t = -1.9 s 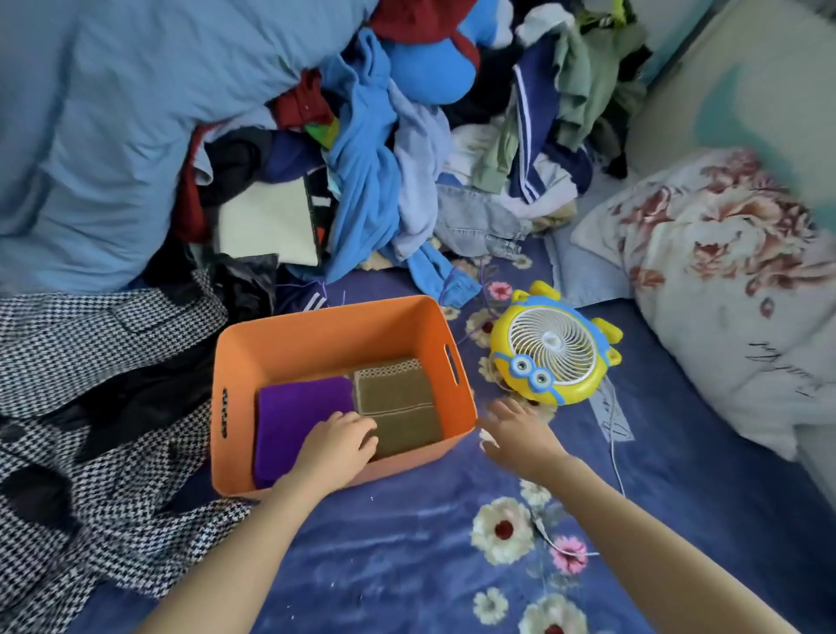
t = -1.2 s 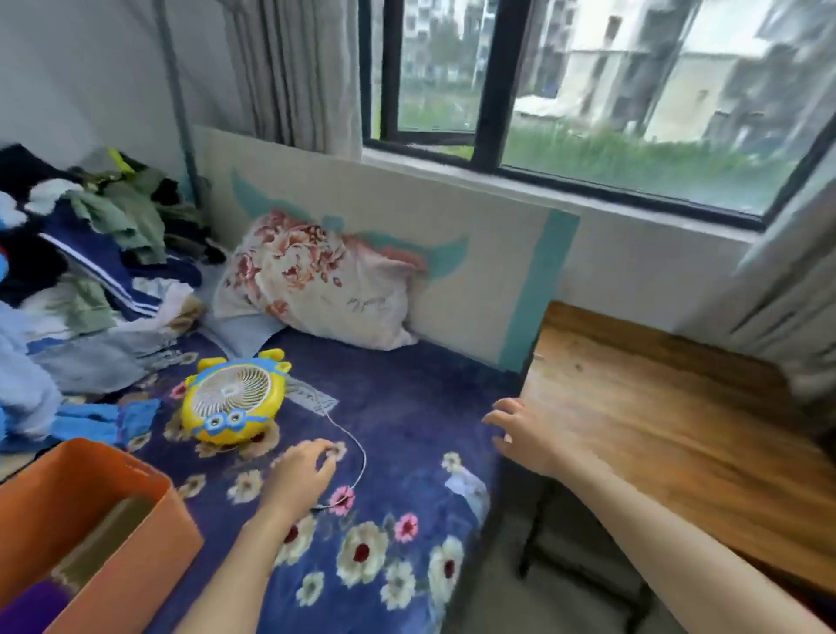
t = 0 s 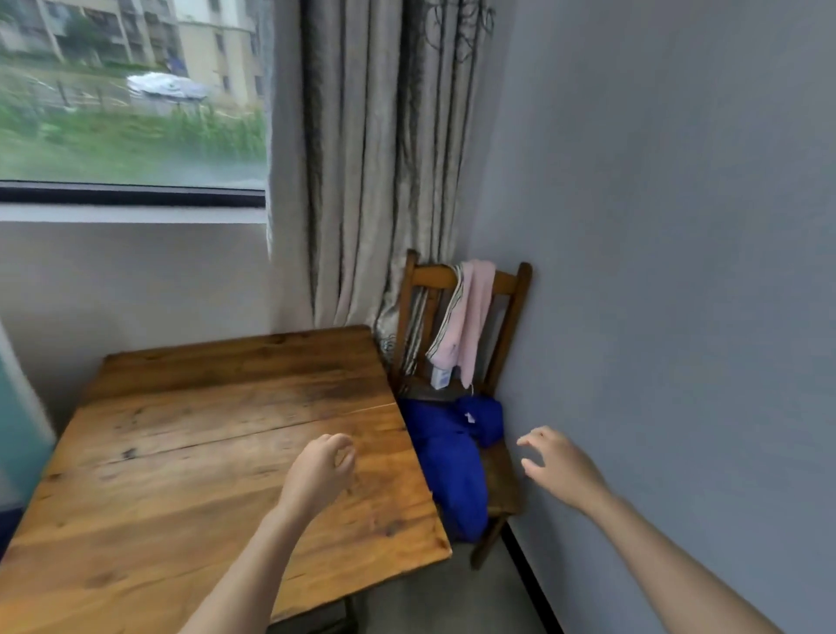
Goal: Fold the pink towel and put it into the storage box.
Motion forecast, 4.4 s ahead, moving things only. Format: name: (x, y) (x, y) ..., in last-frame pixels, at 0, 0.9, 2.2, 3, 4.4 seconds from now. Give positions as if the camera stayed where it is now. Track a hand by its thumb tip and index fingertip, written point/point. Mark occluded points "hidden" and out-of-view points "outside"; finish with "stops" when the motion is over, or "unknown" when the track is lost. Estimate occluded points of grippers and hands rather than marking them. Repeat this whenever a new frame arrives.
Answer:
pink towel with striped edges: (465, 320) (465, 320) (433, 322) (312, 460) (274, 417)
left hand: (354, 445)/(356, 435) (450, 283)/(450, 292) (397, 272)/(399, 276) (278, 377)/(282, 374) (152, 458)/(170, 441)
right hand: (523, 455)/(515, 438) (500, 274)/(499, 277) (464, 271)/(459, 263) (340, 392)/(327, 379) (362, 276)/(358, 273)

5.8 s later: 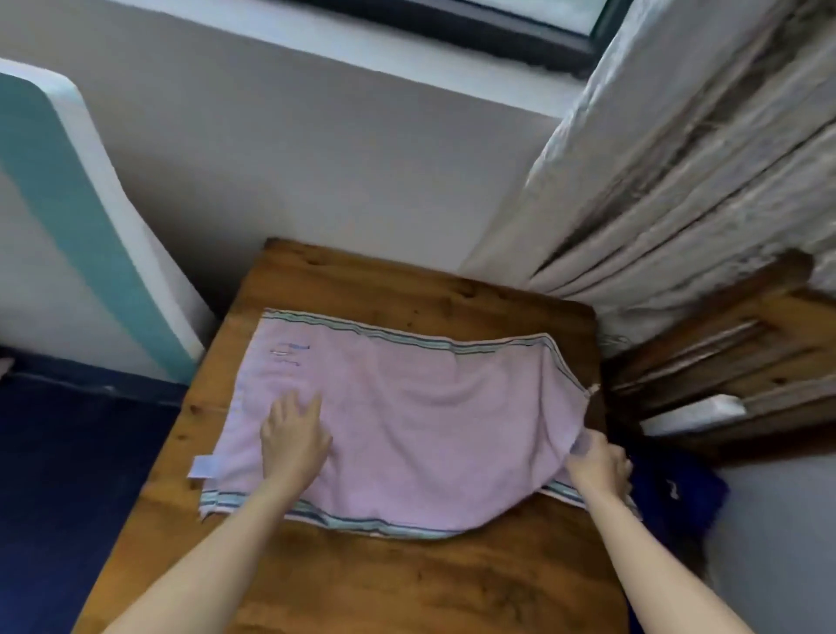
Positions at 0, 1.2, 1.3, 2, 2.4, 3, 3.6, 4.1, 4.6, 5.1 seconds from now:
pink towel with striped edges: (405, 425) (429, 469) (429, 466) (406, 461) (403, 462) (365, 489) (387, 486) (411, 521) (322, 515) (287, 520)
left hand: (316, 446)/(314, 407) (238, 548)/(224, 521) (198, 540)/(192, 525) (206, 497)/(198, 510) (207, 503)/(195, 511) (116, 550)/(81, 547) (307, 586)/(303, 549) outside/(381, 632) (149, 601)/(138, 602) (147, 630)/(145, 617)
right hand: (572, 448)/(583, 438) (540, 514)/(544, 487) (478, 517)/(481, 482) (334, 590)/(351, 536) (345, 585)/(360, 536) (413, 587)/(431, 547) (581, 584)/(587, 605) (666, 571)/(672, 581) (260, 569)/(256, 555) (190, 583)/(180, 589)

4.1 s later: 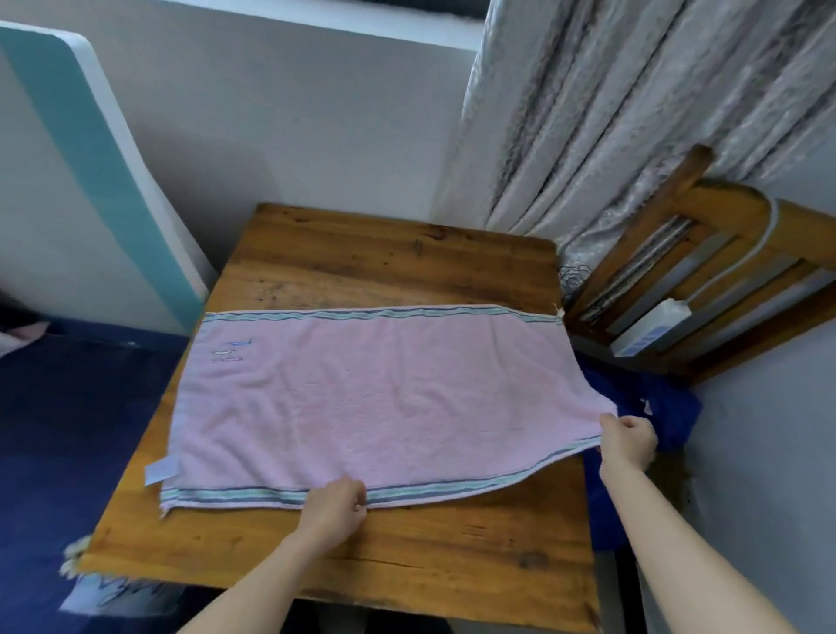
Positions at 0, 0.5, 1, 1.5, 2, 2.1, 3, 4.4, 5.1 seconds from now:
pink towel with striped edges: (385, 403) (310, 402) (280, 403) (283, 411) (290, 417) (283, 412) (263, 418) (303, 341) (316, 378)
left hand: (363, 499)/(367, 498) (171, 477)/(162, 483) (171, 499)/(169, 490) (146, 507)/(160, 502) (192, 479)/(172, 492) (190, 480)/(167, 492) (156, 490)/(142, 501) (202, 221)/(211, 220) (222, 359)/(227, 362)
right hand: (602, 421)/(606, 426) (257, 431)/(254, 420) (202, 446)/(193, 447) (181, 501)/(180, 514) (310, 374)/(327, 377) (307, 362)/(308, 368) (219, 330)/(218, 318) (421, 250)/(425, 242) (444, 361)/(440, 350)

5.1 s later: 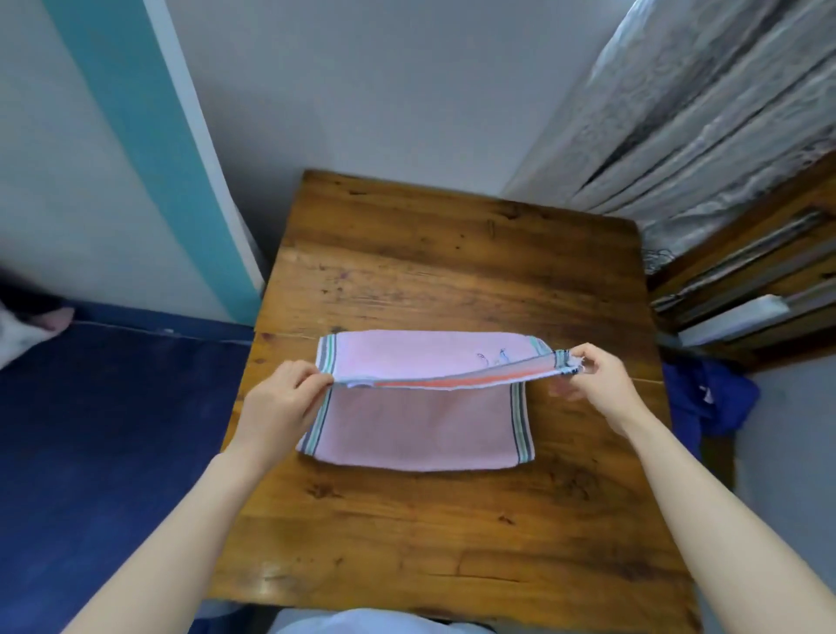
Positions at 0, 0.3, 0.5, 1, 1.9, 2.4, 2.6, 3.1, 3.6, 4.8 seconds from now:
pink towel with striped edges: (425, 399) (428, 402) (427, 403) (424, 404) (453, 396) (449, 436) stops
left hand: (324, 382)/(323, 380) (317, 430)/(320, 426) (316, 438)/(319, 429) (317, 428)/(296, 419) (324, 415)/(329, 408) (395, 417)/(381, 397) (391, 409)/(376, 363) (404, 468)/(394, 454) (392, 478)/(389, 468) (356, 535)/(365, 471)
right hand: (558, 376)/(557, 366) (534, 405)/(541, 413) (531, 426)/(534, 415) (522, 434)/(526, 436) (575, 436)/(573, 429) (516, 414)/(524, 382) (513, 418)/(523, 382) (535, 475)/(543, 470) (550, 470)/(546, 470) (562, 483)/(562, 488)

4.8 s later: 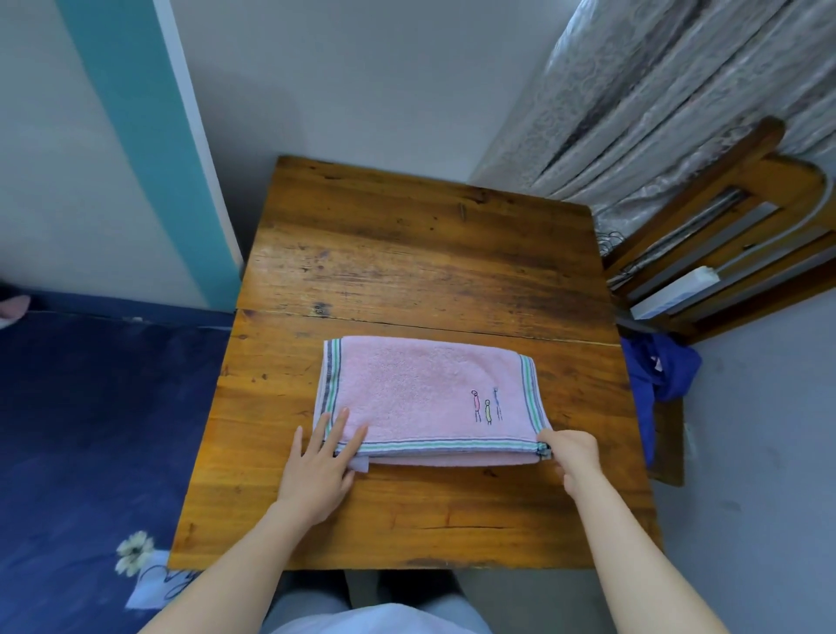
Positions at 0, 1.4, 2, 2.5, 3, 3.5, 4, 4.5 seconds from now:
pink towel with striped edges: (431, 400) (374, 391) (240, 421) outside hidden hidden hidden hidden
left hand: (347, 500)/(353, 440) (347, 477)/(359, 427) (197, 460)/(214, 436) outside unknown
right hand: (539, 434)/(539, 439) (395, 435)/(384, 432) (280, 429)/(269, 432) outside unknown

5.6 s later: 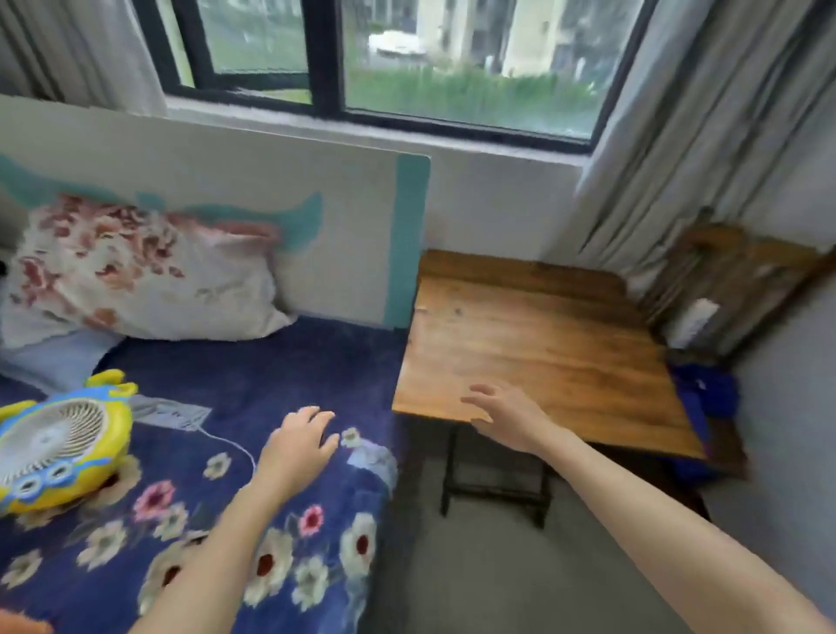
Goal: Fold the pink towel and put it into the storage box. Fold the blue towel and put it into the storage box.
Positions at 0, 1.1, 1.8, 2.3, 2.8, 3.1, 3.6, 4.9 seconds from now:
blue towel: (690, 418) (690, 418) (690, 418) (675, 402) (686, 387) (742, 345) (734, 234) (684, 292)
left hand: (335, 428)/(330, 405) (686, 361)/(684, 359) (718, 370)/(712, 366) (675, 407)/(655, 387) (684, 393)/(687, 397) (715, 318)/(712, 319) (693, 202)/(711, 197) (647, 303)/(659, 298)
right hand: (469, 413)/(457, 390) (810, 417)/(802, 406) (765, 399)/(755, 395) (700, 421)/(701, 410) (724, 406)/(717, 404) (770, 329)/(765, 327) (758, 231)/(752, 224) (689, 247)/(693, 243)

